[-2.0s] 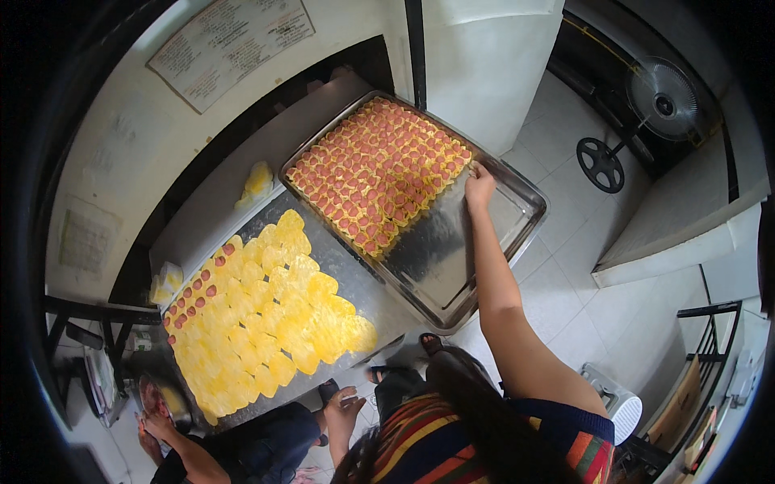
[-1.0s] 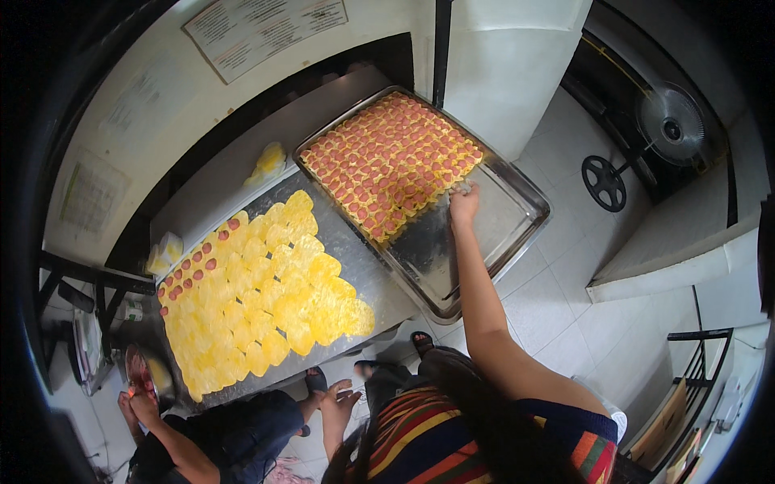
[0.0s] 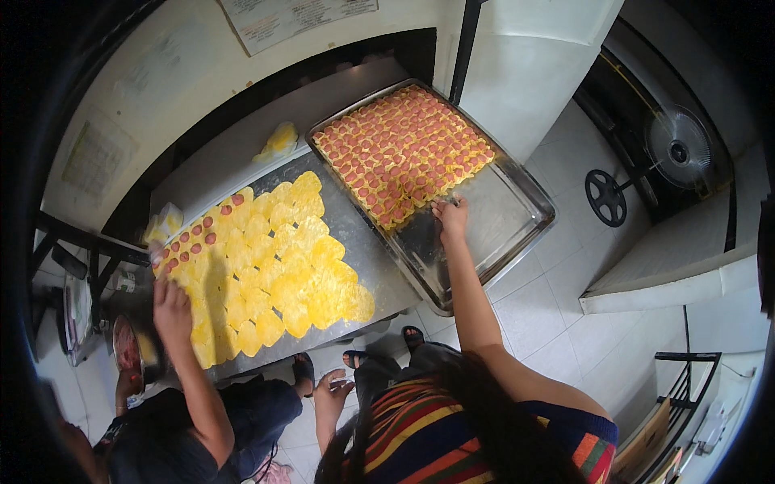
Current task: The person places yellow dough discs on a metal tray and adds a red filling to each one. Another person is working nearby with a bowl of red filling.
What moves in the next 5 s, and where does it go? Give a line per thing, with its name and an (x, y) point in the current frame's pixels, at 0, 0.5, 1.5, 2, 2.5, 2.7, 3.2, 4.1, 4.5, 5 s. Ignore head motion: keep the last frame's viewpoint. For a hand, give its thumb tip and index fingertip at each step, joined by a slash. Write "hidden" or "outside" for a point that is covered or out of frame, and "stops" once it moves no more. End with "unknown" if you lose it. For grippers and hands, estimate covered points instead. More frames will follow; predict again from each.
yellow dough disc with red filling: (239, 198) (239, 198) (239, 198) (246, 199) (253, 196) (280, 275) (359, 305) (355, 317) (358, 304) (362, 305)
left hand: (351, 386)/(342, 374) (351, 386)/(342, 374) (340, 387)/(327, 377) (309, 416)/(300, 411) (264, 338)/(260, 329) (278, 305)/(274, 292) (345, 315)/(345, 304) (345, 309)/(347, 306) (348, 308)/(349, 301) (348, 309)/(348, 298)
right hand: (444, 203)/(455, 194) (427, 213)/(438, 203) (372, 194)/(376, 177) (264, 185)/(267, 181) (275, 194)/(270, 195) (295, 261)/(289, 254) (373, 297)/(372, 295) (378, 302)/(373, 292) (374, 294)/(369, 293) (377, 291)/(369, 289)

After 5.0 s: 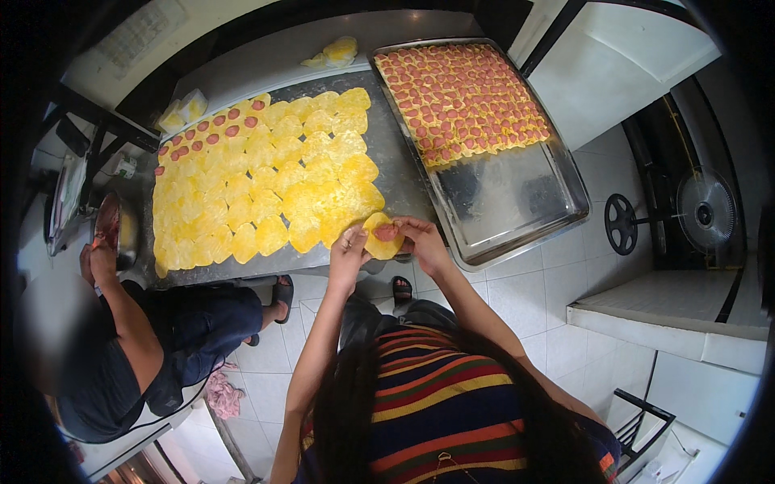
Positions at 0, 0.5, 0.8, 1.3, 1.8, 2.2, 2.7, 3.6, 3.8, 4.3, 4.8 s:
yellow dough disc with red filling: (384, 234) (378, 235) (379, 237) (382, 245) (384, 245) (383, 249) (387, 250) (388, 243) stops
left hand: (365, 235)/(366, 224) (366, 242)/(365, 228) (368, 242)/(365, 234) (375, 255)/(366, 243) (379, 255)/(371, 242) (380, 258)/(374, 238) (380, 256)/(377, 240) (381, 252)/(378, 236) stops
right hand: (400, 225)/(391, 221) (398, 240)/(389, 225) (396, 240)/(392, 229) (398, 246)/(396, 232) (395, 250)/(391, 234) (397, 251)/(391, 236) (399, 252)/(393, 235) (399, 246)/(395, 233) stops

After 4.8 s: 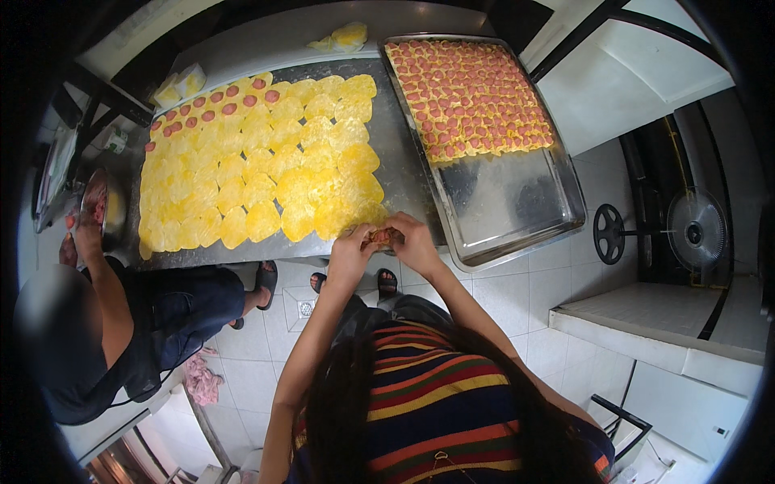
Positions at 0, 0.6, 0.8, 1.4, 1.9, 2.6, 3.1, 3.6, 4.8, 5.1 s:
yellow dough disc with red filling: (381, 237) (382, 235) (393, 232) (443, 165) stops
yellow dough disc with red filling: (258, 83) (258, 83) (258, 83) (258, 83) (258, 83) (258, 83) (258, 83) (258, 83) (364, 210) (367, 215)
left hand: (375, 243)/(371, 227) (371, 244)/(370, 227) (384, 243)/(379, 223) (371, 259)/(365, 238) (368, 267)/(363, 248) (350, 276)/(345, 259) (337, 283)/(331, 267) (278, 338)/(269, 331) (329, 205)/(338, 207) (346, 217)/(346, 211)
right hand: (395, 239)/(384, 223) (387, 242)/(384, 227) (397, 234)/(395, 219) (448, 170)/(448, 155) (446, 169)/(448, 153) (446, 176)/(444, 157) (454, 152)/(450, 135) (285, 80)/(287, 74) (371, 189)/(363, 193) (385, 206)/(376, 205)

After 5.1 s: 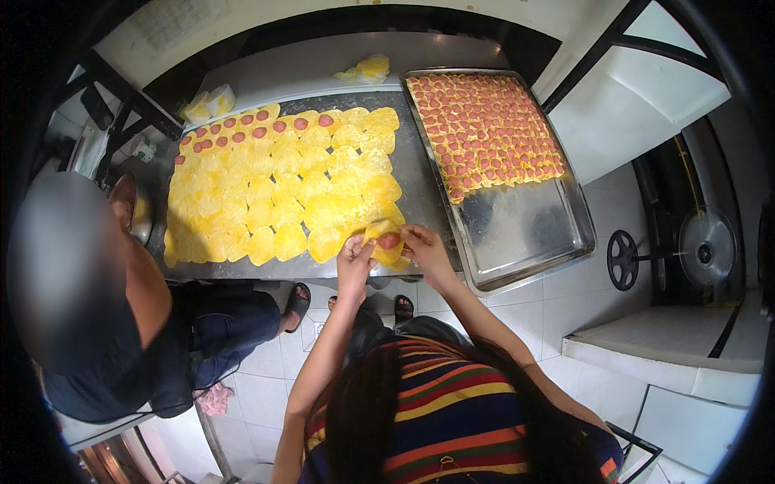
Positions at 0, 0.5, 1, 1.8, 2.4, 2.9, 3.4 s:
yellow dough disc with red filling: (387, 241) (387, 246) (393, 244) (397, 261) stops
left hand: (368, 242)/(368, 236) (365, 249)/(374, 236) (376, 247)/(375, 236) (390, 267)/(387, 252) stops
right hand: (405, 234)/(396, 232) (403, 242)/(398, 227) (402, 257)/(403, 240) (414, 264)/(408, 249) (411, 266)/(405, 250) stops

